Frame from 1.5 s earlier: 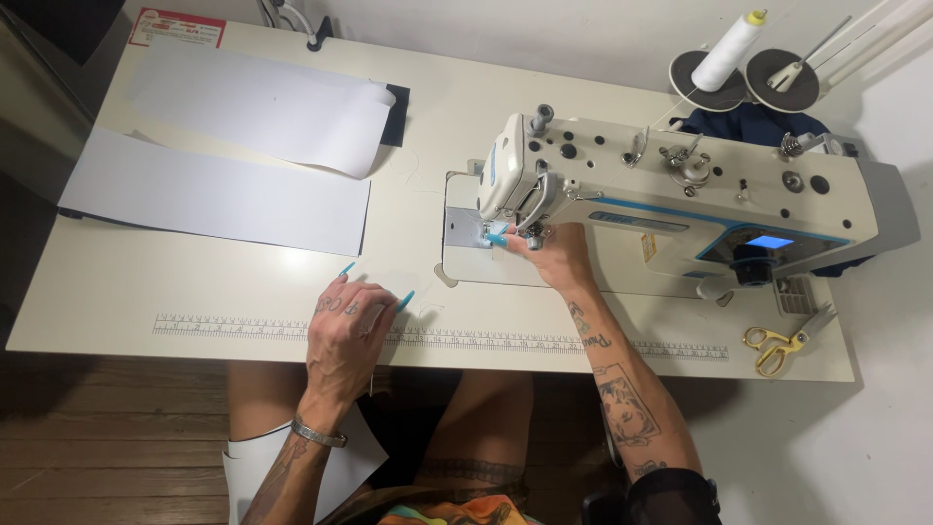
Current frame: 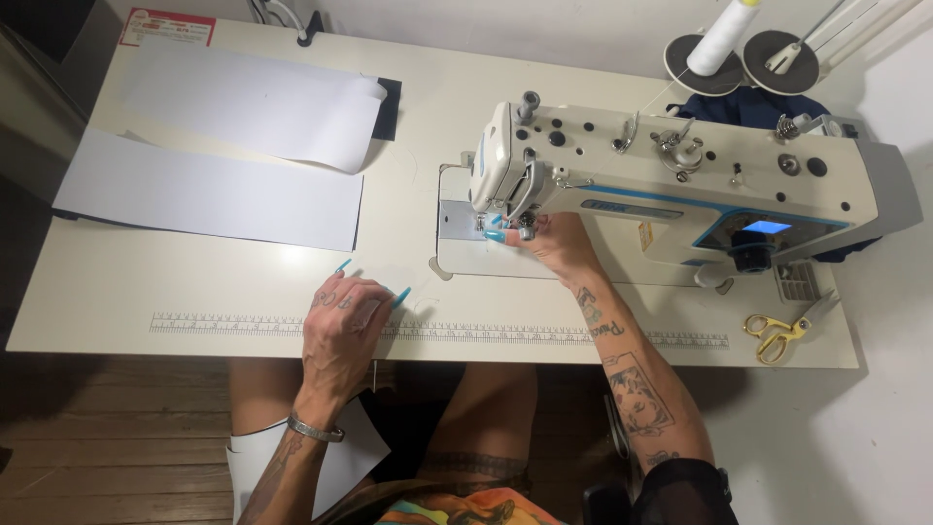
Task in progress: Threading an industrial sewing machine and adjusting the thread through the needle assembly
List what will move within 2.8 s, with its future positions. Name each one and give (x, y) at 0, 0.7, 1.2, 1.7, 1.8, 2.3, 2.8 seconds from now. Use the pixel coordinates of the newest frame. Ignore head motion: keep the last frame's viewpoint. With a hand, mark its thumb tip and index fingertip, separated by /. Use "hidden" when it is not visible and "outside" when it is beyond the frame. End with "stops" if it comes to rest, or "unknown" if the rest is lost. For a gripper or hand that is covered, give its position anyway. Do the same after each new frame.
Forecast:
white sewing thread: (491, 230) (488, 224) (503, 247) (516, 338) (509, 331) (475, 275) (454, 212)
left hand: (395, 302)/(392, 299) (392, 302)/(390, 299) (403, 301)/(399, 296) (496, 348)/(513, 334) (480, 360)/(496, 349) (475, 331)/(483, 276) (453, 204)/(441, 161)
right hand: (489, 235)/(516, 245) (500, 231)/(512, 200) (508, 253)/(525, 228) (543, 415)/(565, 360) (555, 394)/(576, 340) (557, 357)/(567, 328) (536, 391)/(535, 369)

